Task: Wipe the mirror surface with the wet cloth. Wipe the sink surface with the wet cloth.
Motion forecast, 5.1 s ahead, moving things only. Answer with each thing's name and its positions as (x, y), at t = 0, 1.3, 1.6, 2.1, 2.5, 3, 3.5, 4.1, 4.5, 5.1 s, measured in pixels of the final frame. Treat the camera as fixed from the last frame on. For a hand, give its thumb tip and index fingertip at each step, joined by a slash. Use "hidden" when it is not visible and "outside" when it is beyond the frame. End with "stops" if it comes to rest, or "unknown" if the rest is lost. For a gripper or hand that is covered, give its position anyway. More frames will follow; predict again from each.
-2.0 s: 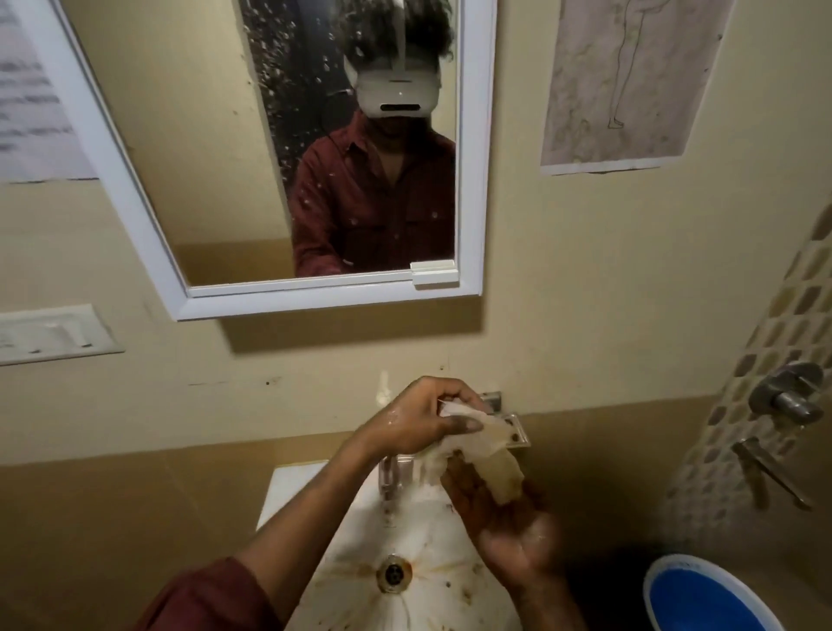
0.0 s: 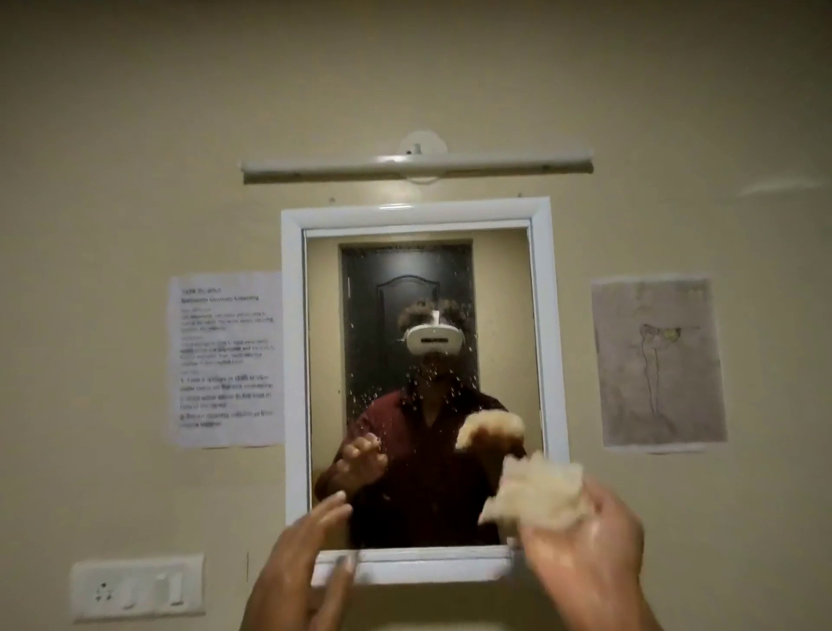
cream-colored wet cloth: (536, 494) (450, 322) (332, 384) (331, 451) (517, 476) (318, 528) outside outside outside outside
left hand: (353, 542)/(346, 482) (275, 445)/(292, 407) (253, 436)/(277, 402) (259, 437)/(274, 407) (268, 435)/(271, 402) (271, 452)/(272, 415) (314, 594)/(286, 542) outside outside outside
right hand: (581, 373)/(554, 349) (407, 346)/(461, 309) (336, 422)/(359, 363) (295, 515)/(325, 446) (476, 517)/(527, 468) (291, 584)/(312, 513) outside/(461, 628) outside outside outside

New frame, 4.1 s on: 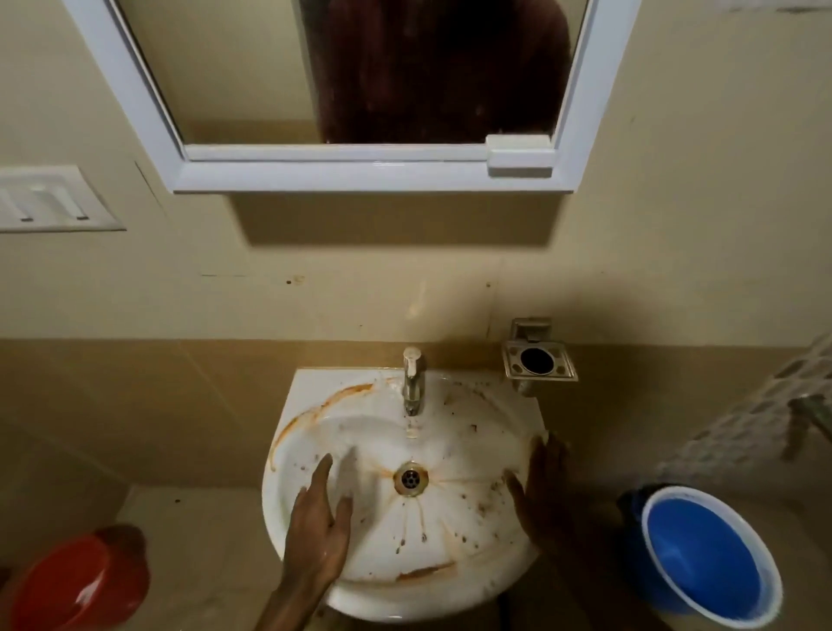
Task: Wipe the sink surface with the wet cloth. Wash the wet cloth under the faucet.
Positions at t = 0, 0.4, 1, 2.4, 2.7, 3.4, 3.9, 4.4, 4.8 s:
cream-colored wet cloth: (538, 449) (463, 375) (521, 394) (317, 378) (271, 471) (498, 443) (400, 509) (401, 437) (413, 432)
left hand: (348, 491)/(332, 454) (286, 499)/(269, 480) (276, 486)/(258, 470) (176, 533)/(196, 531) (179, 531)/(200, 533) (276, 483)/(253, 476) (410, 375)/(429, 355) (394, 430)/(388, 422) (414, 418)/(417, 425)
right hand: (500, 470)/(541, 439) (426, 395)/(459, 366) (476, 400)/(521, 376) (286, 407)/(315, 374) (236, 535)/(274, 487) (482, 497)/(487, 452) (413, 504)/(397, 501) (407, 433)/(395, 433) (419, 431)/(410, 427)

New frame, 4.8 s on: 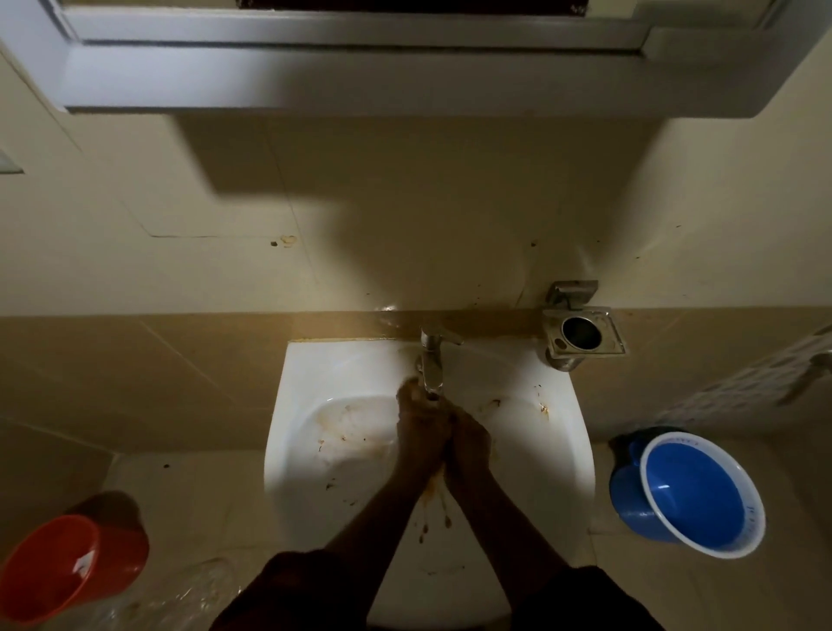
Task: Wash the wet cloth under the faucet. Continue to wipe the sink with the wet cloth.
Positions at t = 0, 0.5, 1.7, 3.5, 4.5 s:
cream-colored wet cloth: (434, 414) (431, 402) (376, 353) (542, 514) (391, 448)
left hand: (437, 401)/(438, 406) (422, 401)/(435, 400) (383, 348)/(382, 319) (403, 357)/(448, 342) (270, 481)/(295, 463)
right hand: (440, 412)/(428, 407) (427, 411)/(416, 408) (371, 387)/(361, 364) (545, 574)/(552, 529) (349, 504)/(375, 485)

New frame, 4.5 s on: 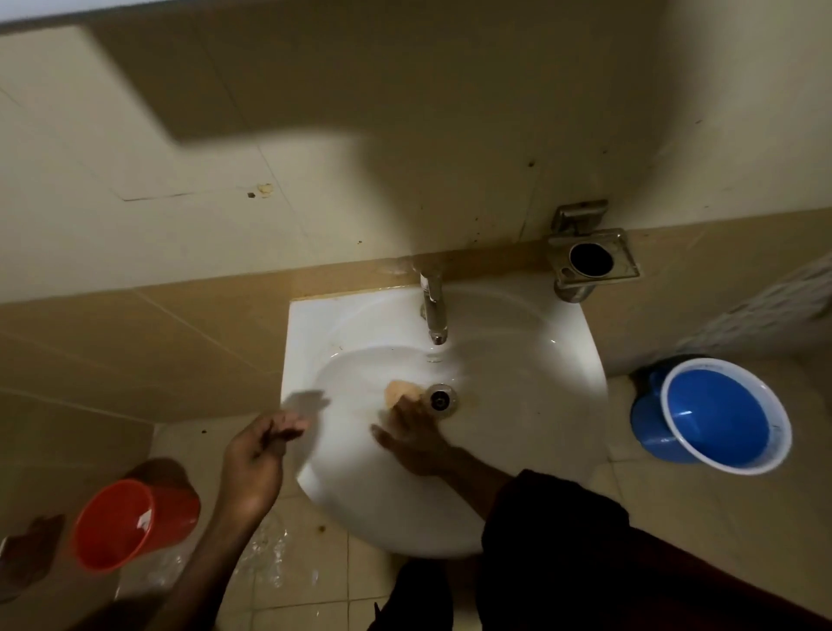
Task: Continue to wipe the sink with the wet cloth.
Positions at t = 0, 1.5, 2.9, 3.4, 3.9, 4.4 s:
cream-colored wet cloth: (403, 396) (355, 359) (482, 291) (450, 280) (441, 318) (362, 301)
left hand: (284, 434)/(306, 416) (221, 448)/(217, 438) (262, 461)/(271, 449) (316, 434)/(332, 425) (323, 447)/(337, 436) (276, 477)/(290, 466)
right hand: (366, 450)/(392, 431) (361, 411)/(370, 377) (477, 353)/(487, 295) (435, 300)/(429, 295) (404, 375)/(435, 334) (321, 369)/(356, 313)

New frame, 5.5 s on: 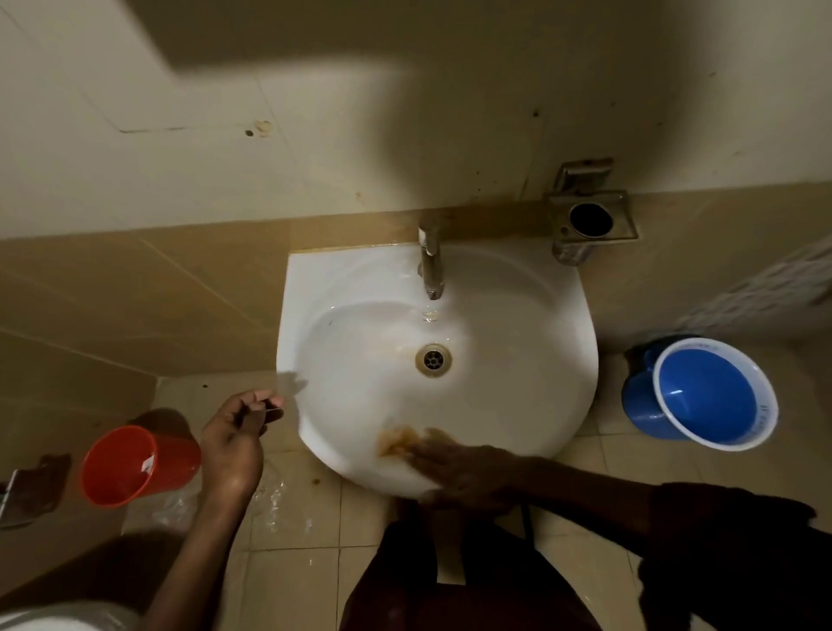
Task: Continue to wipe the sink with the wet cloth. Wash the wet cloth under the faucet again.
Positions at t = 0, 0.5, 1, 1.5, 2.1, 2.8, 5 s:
cream-colored wet cloth: (403, 442) (350, 354) (495, 344) (394, 418) (492, 319) (453, 356) (355, 379)
left hand: (257, 404)/(273, 393) (284, 396)/(305, 388) (269, 431)/(289, 421) (415, 258)/(428, 221) (444, 243)/(450, 223) (419, 347)/(427, 355) (351, 368)/(371, 369)
right hand: (418, 497)/(406, 446) (315, 399)/(328, 358) (478, 401)/(496, 356) (415, 478)/(400, 446) (527, 329)/(503, 309) (462, 363)/(452, 365) (392, 301)/(392, 327)

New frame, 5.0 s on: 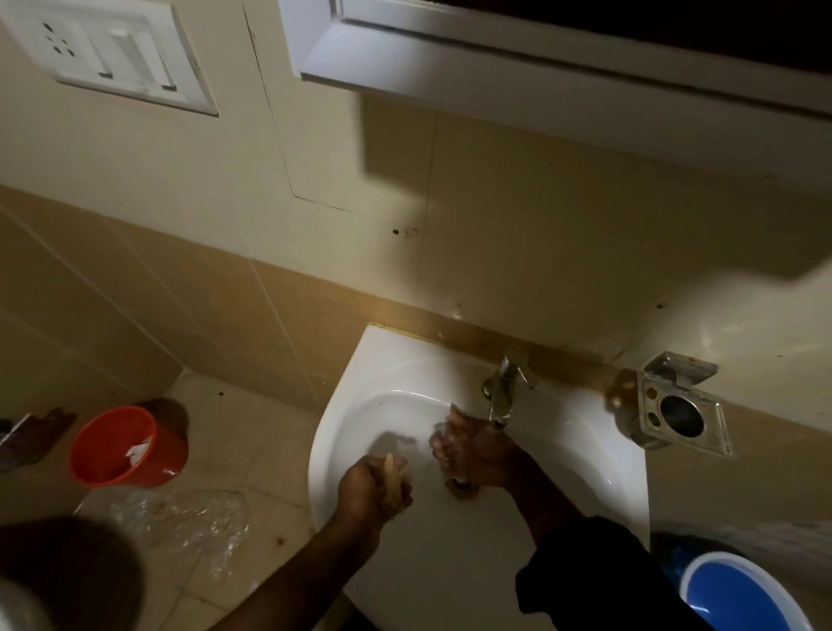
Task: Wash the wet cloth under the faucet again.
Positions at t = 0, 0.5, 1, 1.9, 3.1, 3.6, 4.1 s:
cream-colored wet cloth: (393, 481) (443, 482) (493, 483) (465, 446) hidden (532, 501) (465, 455)

